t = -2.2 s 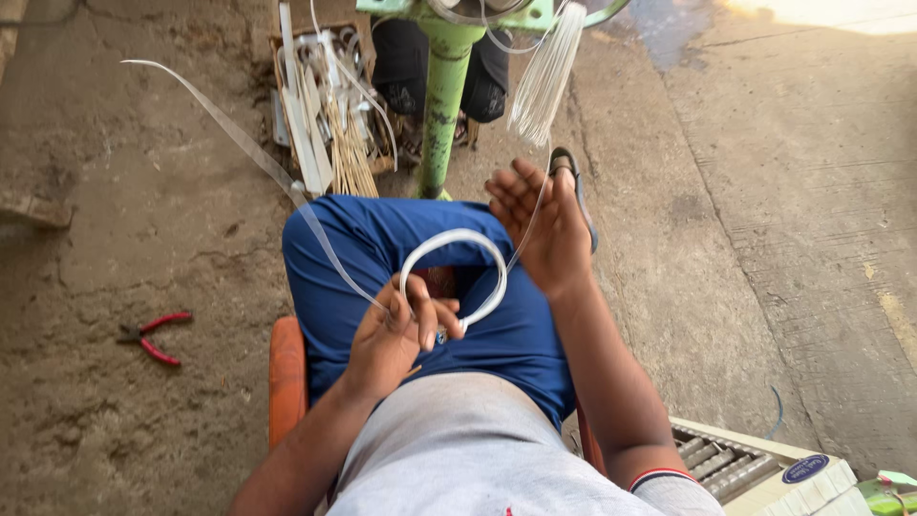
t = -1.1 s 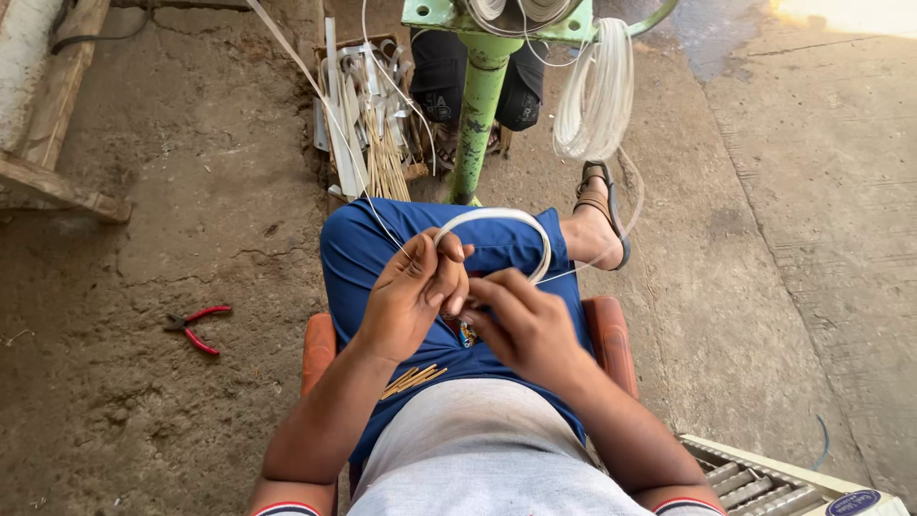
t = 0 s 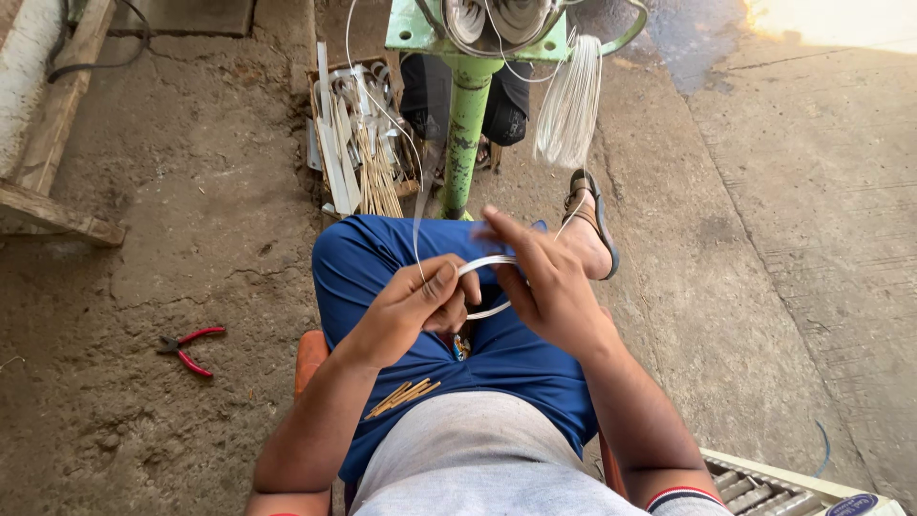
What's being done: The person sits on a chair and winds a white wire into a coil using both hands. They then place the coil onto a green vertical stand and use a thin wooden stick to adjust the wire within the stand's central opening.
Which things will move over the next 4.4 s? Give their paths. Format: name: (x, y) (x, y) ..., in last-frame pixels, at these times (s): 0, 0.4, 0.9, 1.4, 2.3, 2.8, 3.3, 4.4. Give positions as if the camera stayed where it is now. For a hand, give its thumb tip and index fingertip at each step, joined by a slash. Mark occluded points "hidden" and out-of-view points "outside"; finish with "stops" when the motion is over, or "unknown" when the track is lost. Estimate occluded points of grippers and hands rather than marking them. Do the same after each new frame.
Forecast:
small white wire coil: (483, 287) (561, 252) (505, 293) (483, 286) (454, 281) (457, 287) (482, 266) (505, 253)
left hand: (447, 265)/(475, 299) (468, 296)/(497, 326) (472, 316)/(509, 291) (457, 307)/(503, 250) (417, 283)/(463, 247) (403, 279)/(466, 239) (438, 268)/(485, 218) (466, 243)/(519, 214)
right hand: (503, 266)/(497, 213) (597, 235)/(576, 214) (535, 272)/(517, 245) (469, 332)/(510, 230) outside/(555, 6) (585, 20)/(616, 0) (465, 309)/(484, 283) (499, 286)/(514, 280)

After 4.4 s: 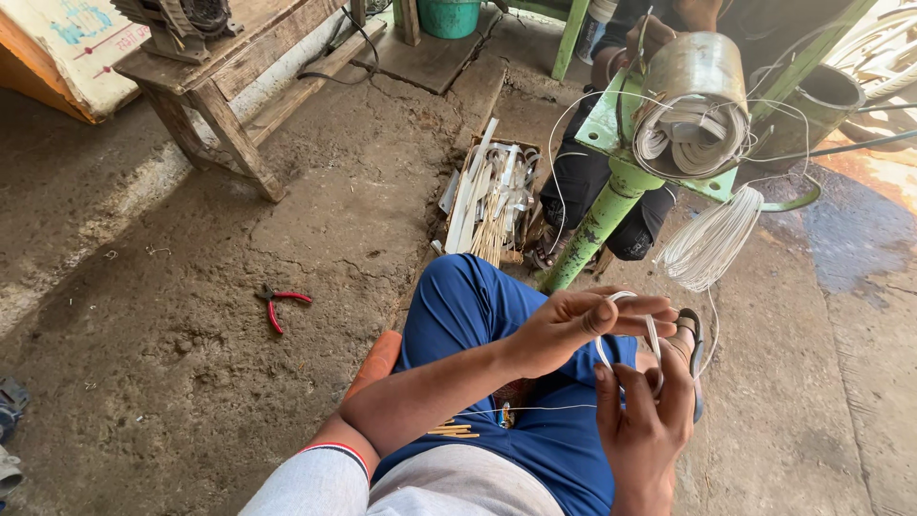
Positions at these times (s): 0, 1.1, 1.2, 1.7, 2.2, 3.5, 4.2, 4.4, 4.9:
small white wire coil: (628, 337) (702, 353) (701, 355) (704, 356) (685, 356) (685, 360) (645, 348) (650, 343) (633, 348)
left hand: (607, 310)/(656, 308) (516, 271)/(504, 267) (515, 272)/(503, 268) (516, 270)/(505, 268) (509, 270)/(500, 267) (507, 269)/(497, 267) (599, 311)/(627, 323) (622, 339)/(647, 359) (595, 355)/(587, 378)
right hand: (605, 364)/(620, 366) (677, 378)/(692, 386) (677, 379)/(691, 385) (680, 384)/(692, 389) (662, 387)/(676, 396) (659, 386)/(674, 399) (628, 381)/(645, 390) (630, 378)/(645, 384) (615, 398)/(644, 391)

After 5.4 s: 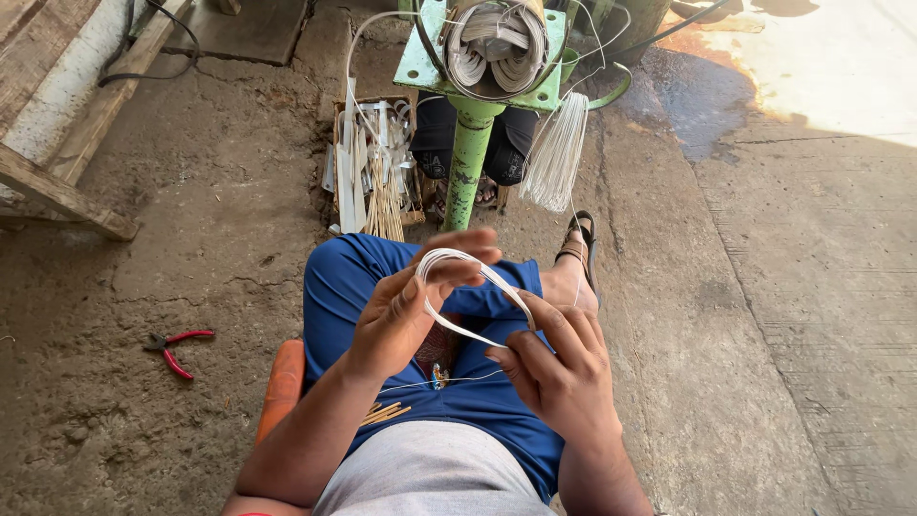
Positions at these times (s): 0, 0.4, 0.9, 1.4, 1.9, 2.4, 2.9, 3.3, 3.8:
left hand: (414, 284)/(473, 273) (413, 298)/(463, 253) (418, 281)/(459, 240) (420, 267)/(457, 230) (422, 266)/(459, 226) (427, 266)/(466, 226) stops
right hand: (486, 350)/(516, 339) (490, 346)/(522, 342) (493, 342)/(524, 338) stops

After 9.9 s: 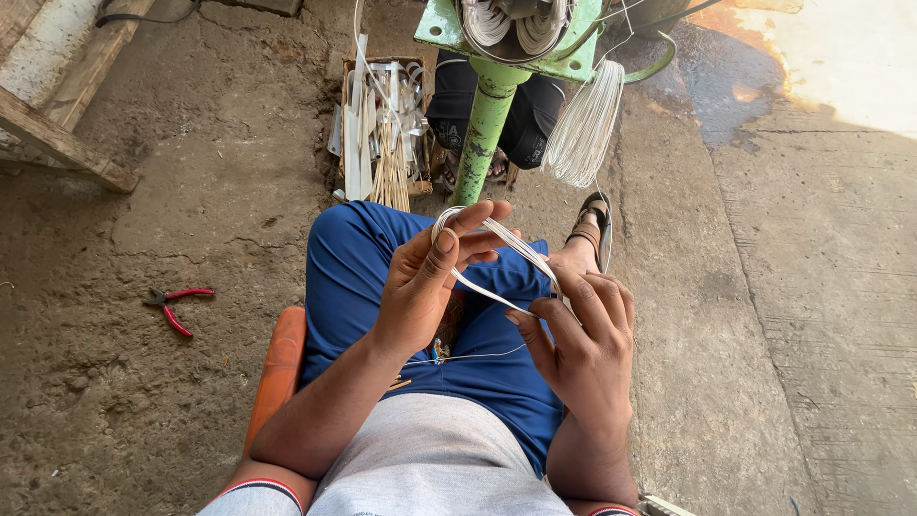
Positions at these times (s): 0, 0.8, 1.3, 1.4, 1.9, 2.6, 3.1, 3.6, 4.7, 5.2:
small white wire coil: (496, 264) (492, 263) (491, 263) (491, 262) (490, 260) (488, 226) (495, 156) (521, 116) (529, 5) outside
left hand: (446, 240)/(487, 209) (442, 240)/(483, 209) (444, 237)/(486, 206) (443, 237)/(485, 206) (445, 231)/(487, 200) (462, 185)/(511, 161) (492, 102)/(543, 111) (482, 44)/(489, 91) (485, 105)/(519, 59) (500, 81)/(506, 25)
right hand: (507, 312)/(536, 309) (506, 311)/(533, 306) (502, 313)/(530, 304) (502, 314)/(530, 304) (501, 311)/(527, 303) (486, 292)/(506, 269) (520, 184)/(520, 153) (559, 141)/(556, 94) (566, 66)/(566, 36) (542, 35)/(552, 36)

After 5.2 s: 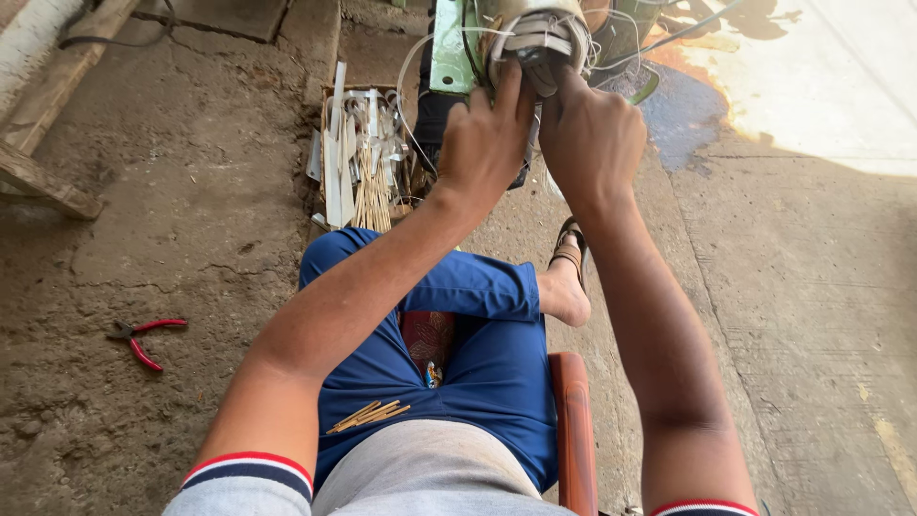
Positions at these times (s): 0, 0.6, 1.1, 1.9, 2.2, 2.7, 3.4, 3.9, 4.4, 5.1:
left hand: (507, 121)/(516, 71) (503, 123)/(515, 76) (493, 121)/(484, 100) (508, 99)/(498, 90) (494, 92)/(484, 89) (497, 88)/(492, 82) (503, 85)/(500, 80) (493, 106)/(512, 76) (495, 114)/(509, 74) (474, 177)/(500, 149)
right hand: (556, 85)/(564, 85) (551, 85)/(563, 90) (544, 92)/(563, 102) (568, 112)/(550, 97) (564, 94)/(546, 76) (556, 87)/(544, 71) (546, 82)/(549, 80) (530, 232)/(537, 212) (504, 293)/(502, 281) (500, 297)/(498, 286)

